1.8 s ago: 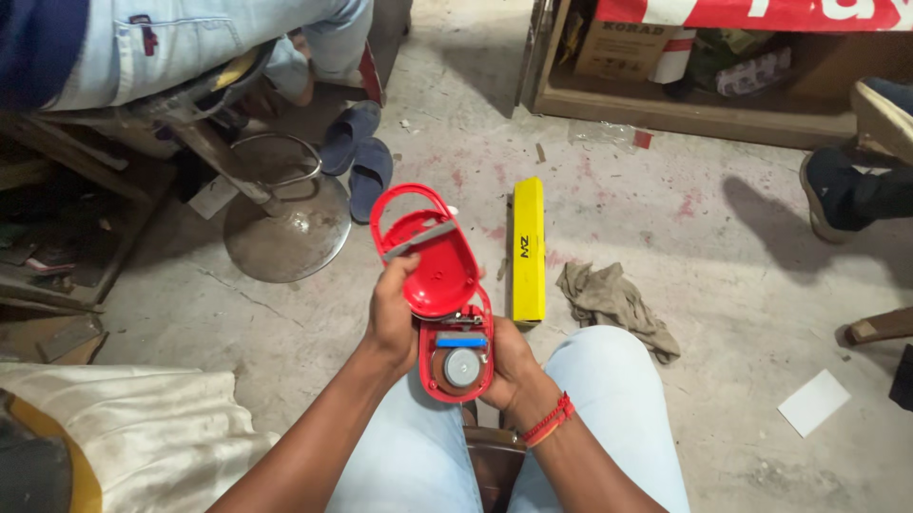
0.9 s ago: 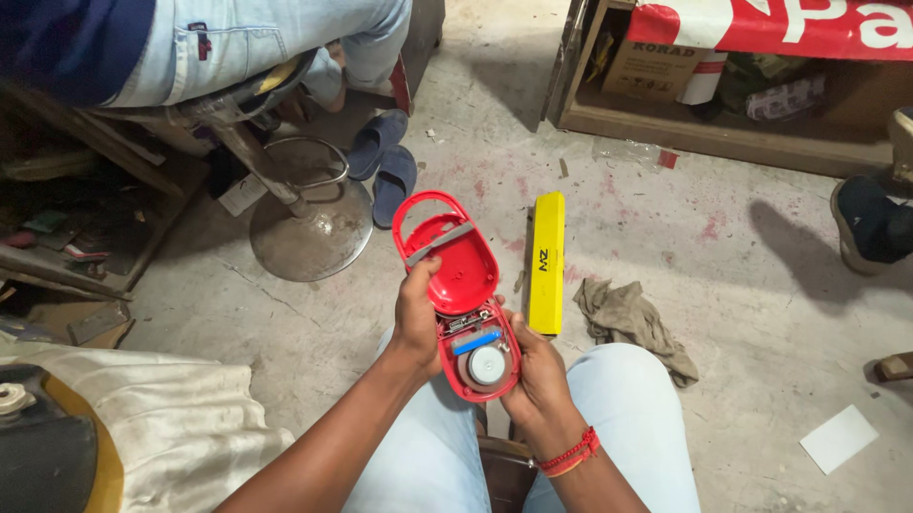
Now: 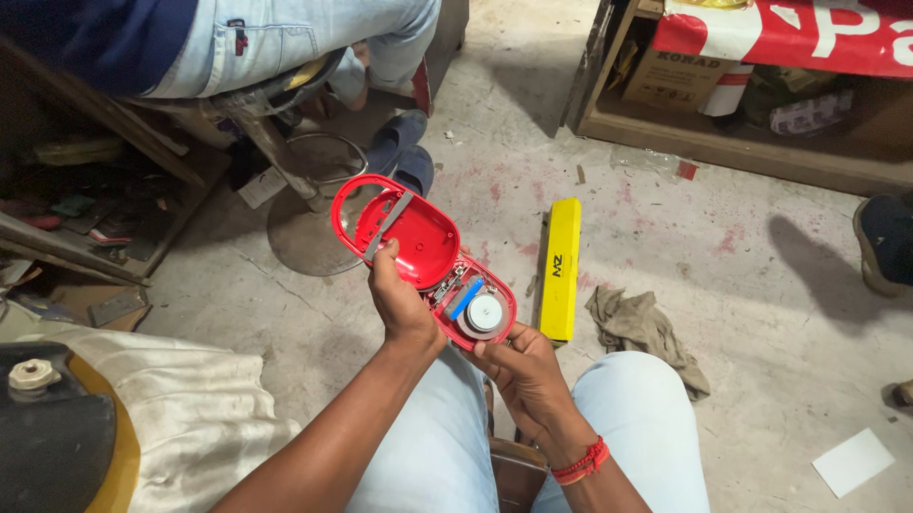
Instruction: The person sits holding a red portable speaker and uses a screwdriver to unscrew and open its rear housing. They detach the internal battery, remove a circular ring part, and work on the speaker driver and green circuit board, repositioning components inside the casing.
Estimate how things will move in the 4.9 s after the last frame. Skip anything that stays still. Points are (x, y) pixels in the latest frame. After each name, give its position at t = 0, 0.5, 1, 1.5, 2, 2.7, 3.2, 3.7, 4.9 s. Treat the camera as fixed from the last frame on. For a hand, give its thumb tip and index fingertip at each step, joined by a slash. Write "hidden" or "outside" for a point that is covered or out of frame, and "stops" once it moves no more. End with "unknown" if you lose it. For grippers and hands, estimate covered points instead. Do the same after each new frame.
red speaker rear cover: (401, 232) (419, 257) (383, 267) (380, 280) (369, 237) (371, 230) (389, 224) (364, 211) (329, 194)
red speaker housing with driver: (472, 305) (490, 331) (453, 342) (453, 352) (430, 309) (436, 302) (452, 295) (427, 278) (396, 264)
blue cylindrical battery: (466, 298) (484, 325) (447, 336) (445, 345) (424, 304) (428, 295) (443, 289) (419, 271) (388, 258)
green and brown circuit ring: (482, 315) (500, 343) (463, 353) (462, 362) (438, 321) (444, 312) (460, 305) (435, 287) (403, 274)
left hand: (393, 242)/(431, 225) (404, 265)/(441, 246) (367, 277)/(401, 256) (369, 286)/(410, 266) (359, 249)/(399, 232) (365, 235)/(409, 222) (377, 231)/(410, 214) (357, 213)/(394, 200) (329, 198)/(367, 189)
right hand: (475, 339)/(468, 316) (490, 371)/(483, 351) (450, 373)/(443, 354) (504, 340)/(463, 343) (461, 300)/(449, 301) (484, 283)/(465, 284) (485, 279)/(460, 271) (478, 252)/(457, 247) (431, 246)/(428, 238)

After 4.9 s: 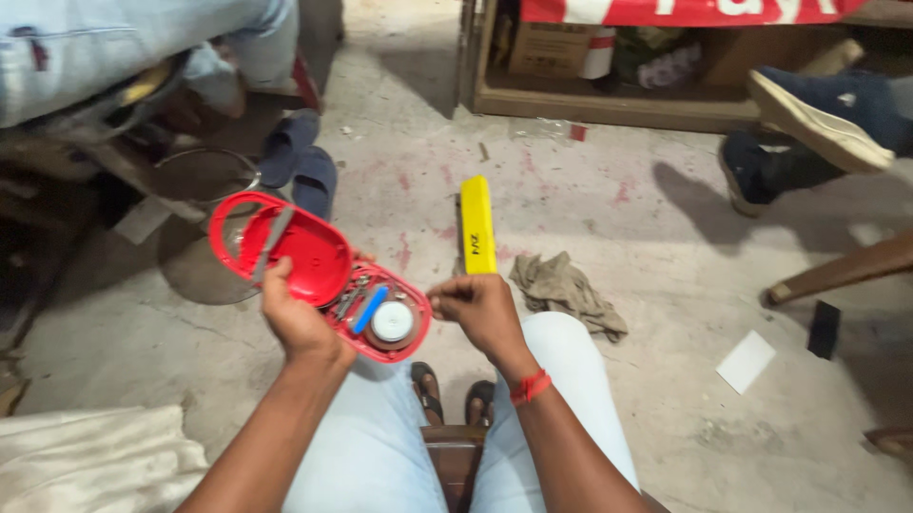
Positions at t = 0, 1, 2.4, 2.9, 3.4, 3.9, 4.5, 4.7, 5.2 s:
red speaker rear cover: (285, 249) hidden hidden (382, 311) (466, 254) (511, 255) (473, 291) (452, 290) (445, 300)
red speaker housing with driver: (381, 313) hidden hidden (443, 384) (522, 350) (531, 360) (472, 391) (456, 394) (437, 410)
blue cylindrical battery: (369, 309) hidden hidden (433, 392) (513, 342) (529, 348) (474, 380) (458, 382) (433, 404)
red screwdriver with white cap: hidden hidden hidden (419, 299) (479, 209) (480, 222) (481, 238) (457, 239) (487, 261)
green and brown circuit ring: (391, 323) hidden hidden hidden (529, 366) (536, 372) (477, 401) (461, 405) (433, 429)
left hand: (287, 255)/(330, 235) (545, 312)/(546, 307) (529, 291)/(522, 283) (396, 291)/(412, 272) (458, 257)/(506, 252) (492, 254)/(517, 256) (468, 295)/(483, 289) (442, 291)/(461, 291) (435, 294)/(486, 304)
right hand: (419, 288)/(413, 279) (759, 386)/(751, 380) (611, 359)/(607, 355) (632, 330)/(609, 313) (597, 286)/(583, 281) (600, 283)/(583, 285) (527, 316)/(521, 307) (514, 321)/(504, 313) (511, 310)/(490, 305)

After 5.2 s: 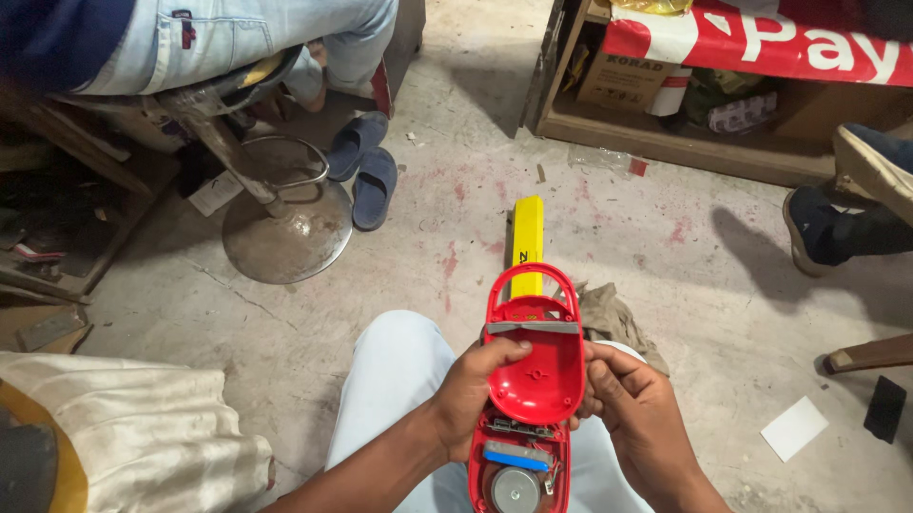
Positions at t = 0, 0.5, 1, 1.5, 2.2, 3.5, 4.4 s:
red speaker rear cover: (535, 348) (538, 348) (450, 258) (466, 258) (499, 309) (459, 338) (456, 342)
red speaker housing with driver: (519, 467) (509, 466) (497, 359) (523, 351) (556, 308) (494, 343) (481, 358)
blue cylindrical battery: (515, 460) (505, 461) (494, 351) (521, 345) (562, 308) (505, 346) (528, 361)
red screwdriver with white cap: (574, 309) (596, 332) (628, 347) (577, 356) (614, 335) (578, 364) (584, 364)
green and brown circuit ring: (515, 489) (502, 488) (505, 373) (534, 366) (571, 331) (501, 365) (491, 379)
left hand: (527, 341)/(578, 357) (524, 347)/(567, 364) (440, 264)/(485, 262) (454, 260)/(504, 252) (489, 286)/(534, 285) (439, 317)/(511, 317) (458, 332)/(487, 314)
right hand: (598, 365)/(570, 355) (586, 365)/(568, 354) (609, 336)/(590, 313) (507, 401)/(551, 315) (544, 360)/(590, 288) (500, 396)/(548, 326) (538, 371)/(554, 331)

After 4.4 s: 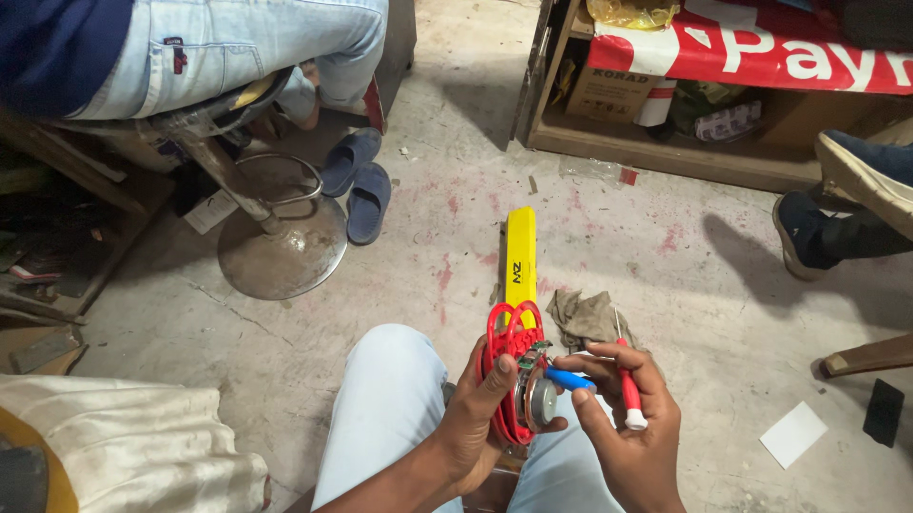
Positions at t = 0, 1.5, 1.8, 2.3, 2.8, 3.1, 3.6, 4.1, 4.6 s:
red speaker rear cover: (496, 363) (483, 352) (475, 339) hidden hidden hidden hidden (427, 288) (450, 305)
red speaker housing with driver: (524, 379) (517, 371) (508, 355) (478, 333) (469, 339) (463, 339) (460, 324) (458, 304) (480, 321)
blue cylindrical battery: (569, 380) (559, 373) (555, 365) (521, 344) (506, 353) (498, 353) (499, 335) (506, 306) (553, 324)
red screwdriver with white cap: (628, 382) (642, 382) (694, 353) (681, 323) (635, 381) (629, 383) (656, 323) (585, 337) (620, 346)
green and brown circuit ring: (535, 400) (527, 389) (519, 376) (489, 355) (477, 362) (470, 361) (470, 345) (469, 321) (490, 339)
left hand: (502, 353)/(523, 333) (495, 355)/(514, 336) (458, 332)/(531, 337) (426, 311)/(509, 319) (424, 316)/(491, 327) (419, 316)/(486, 328) (415, 304)/(484, 312) (428, 299)/(467, 269) (454, 315)/(486, 277)
right hand: (580, 391)/(593, 349) (586, 383)/(618, 358) (628, 348)/(663, 315) (630, 324)/(638, 307) (619, 365)/(620, 354) (612, 367)/(614, 356) (630, 302)/(616, 294) (539, 333)/(552, 304) (572, 340)/(581, 327)

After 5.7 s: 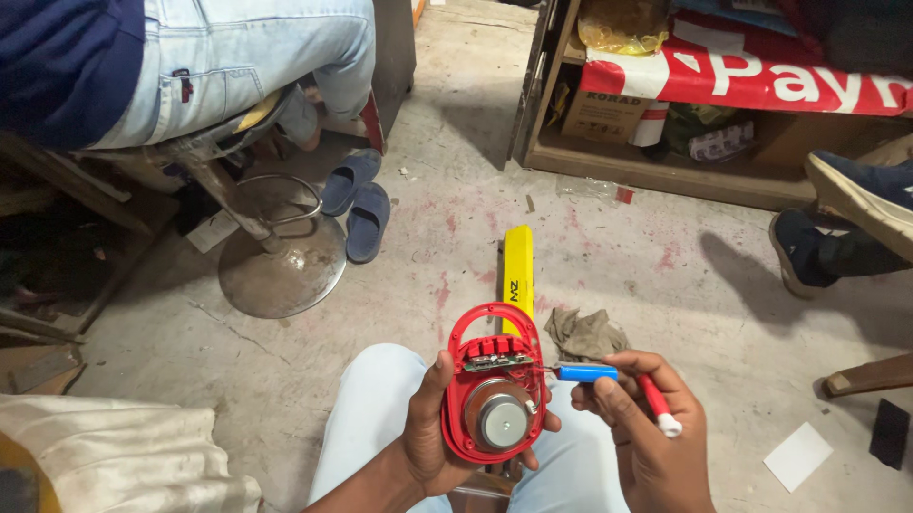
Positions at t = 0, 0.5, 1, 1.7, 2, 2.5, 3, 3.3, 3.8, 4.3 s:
red speaker rear cover: hidden hidden hidden hidden hidden hidden (453, 355) (452, 355) (461, 365) (471, 377)
blue cylindrical battery: (586, 373) (577, 379) (575, 383) (577, 384) (577, 386) (536, 357) (529, 350) (529, 348) (544, 358) (553, 366)
red screwdriver with white cap: (653, 398) (622, 393) (617, 393) (627, 400) (626, 402) (657, 368) (610, 448) (609, 449) (625, 420) (622, 428)
green and brown circuit ring: (499, 416) (499, 422) (497, 425) (503, 427) (503, 428) (492, 403) (499, 399) (500, 398) (503, 407) (516, 423)
left hand: (430, 350)/(531, 369) (428, 351)/(546, 379) (428, 355)/(541, 382) (441, 356)/(539, 388) (440, 358)/(539, 387) (423, 342)/(522, 362) (440, 353)/(513, 349) (443, 354)/(514, 348) (440, 356)/(527, 361) (468, 391)/(519, 337)
right hand: (605, 386)/(608, 361) (600, 378)/(578, 370) (594, 380)/(575, 374) (607, 368)/(572, 384) (605, 369)/(570, 387) (699, 357)/(629, 339) (591, 420)/(594, 433) (596, 425)/(600, 438) (567, 407)/(583, 394) (557, 415)/(584, 404)

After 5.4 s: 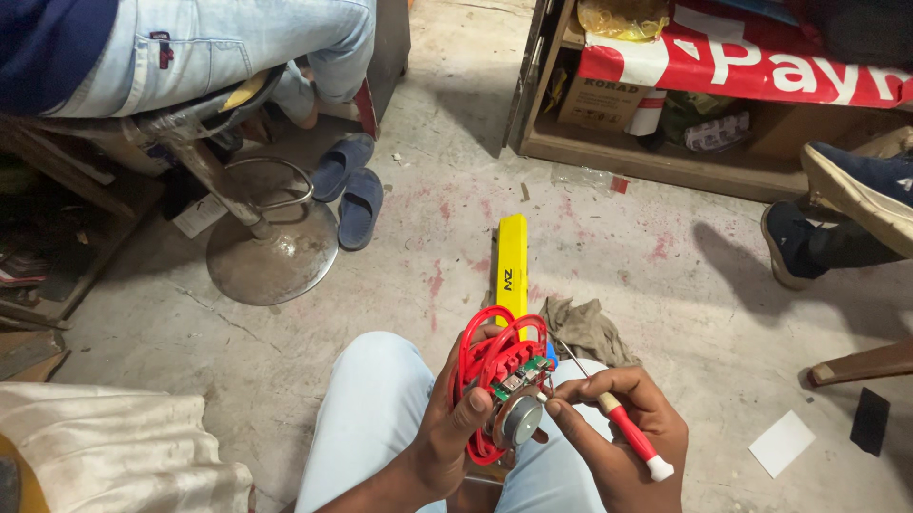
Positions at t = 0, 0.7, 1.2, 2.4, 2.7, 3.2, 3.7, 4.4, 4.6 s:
red speaker rear cover: (468, 370) (467, 371) (470, 371) (479, 375) (478, 375) (481, 371) (473, 359) (444, 348) (438, 344)
red speaker housing with driver: (509, 390) (510, 391) (513, 391) (516, 391) (516, 389) (517, 388) (507, 380) (481, 359) (476, 354)
blue cylindrical battery: (551, 353) (558, 364) (558, 365) (550, 368) (549, 367) (546, 371) (537, 364) (526, 354) (534, 351)
red screwdriver with white cap: (622, 420) (625, 426) (614, 413) (587, 418) (587, 415) (585, 414) (581, 410) (609, 379) (621, 379)
green and brown circuit ring: (518, 418) (519, 418) (520, 417) (530, 411) (530, 409) (531, 407) (526, 400) (557, 378) (559, 372)
left hand: (475, 391)/(501, 330) (475, 393)/(513, 328) (482, 389)/(507, 330) (508, 390)/(506, 342) (509, 386)/(506, 341) (510, 382)/(509, 340) (495, 359)/(507, 337) (440, 323)/(503, 328) (428, 320)/(499, 325)
right hand: (558, 408)/(586, 392) (559, 408)/(587, 395) (547, 414)/(585, 379) (512, 438)/(564, 383) (515, 438)/(563, 380) (516, 434)/(563, 378) (519, 435)/(556, 372) (586, 388)/(580, 351) (599, 379)/(589, 350)

